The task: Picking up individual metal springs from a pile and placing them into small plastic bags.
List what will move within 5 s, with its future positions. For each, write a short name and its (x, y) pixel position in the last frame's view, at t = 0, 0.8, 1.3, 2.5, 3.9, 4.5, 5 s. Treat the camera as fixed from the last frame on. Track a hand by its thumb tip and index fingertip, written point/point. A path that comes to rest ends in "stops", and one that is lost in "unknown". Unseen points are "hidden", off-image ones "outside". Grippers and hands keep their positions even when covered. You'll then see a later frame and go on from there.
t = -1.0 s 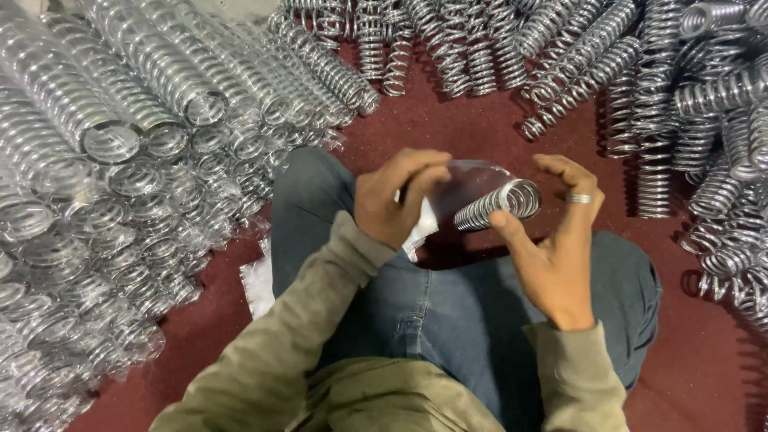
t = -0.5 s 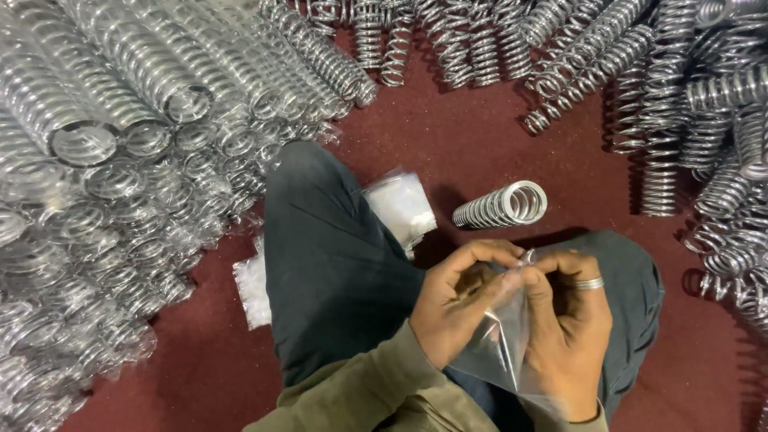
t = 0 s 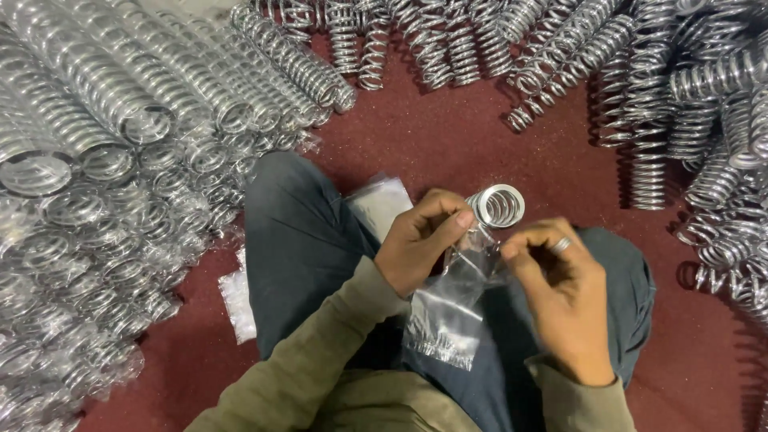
steel coil spring: (487, 210) (487, 210) (486, 201) (470, 201) (451, 285) (422, 259) outside
clear plastic bag: (454, 300) (487, 213) (486, 210) (471, 193) (454, 281) (423, 251) outside
left hand: (466, 215)/(466, 238) (454, 191)/(451, 201) (445, 194)/(437, 202) (463, 233)/(446, 195) (496, 309)/(490, 318) (412, 272)/(410, 248) (71, 22)/outside
right hand: (504, 244)/(505, 253) (489, 207)/(486, 207) (475, 213)/(478, 212) (459, 245)/(468, 223) (487, 318)/(475, 261) (450, 312)/(441, 277) (395, 358)/(388, 320)

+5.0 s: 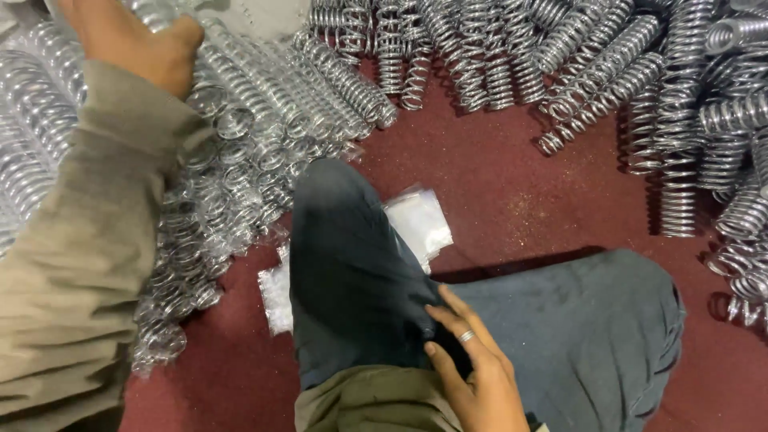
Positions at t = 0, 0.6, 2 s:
steel coil spring: (132, 26) (150, 76) (150, 76)
clear plastic bag: (132, 26) (150, 76) (150, 76)
steel coil spring: (602, 103) (602, 103) (519, 245)
left hand: (191, 33)/outside (371, 209)/(371, 191) (401, 181)/(396, 169)
right hand: (429, 344)/(425, 308) (526, 210)/(539, 190) (541, 211)/(545, 243)

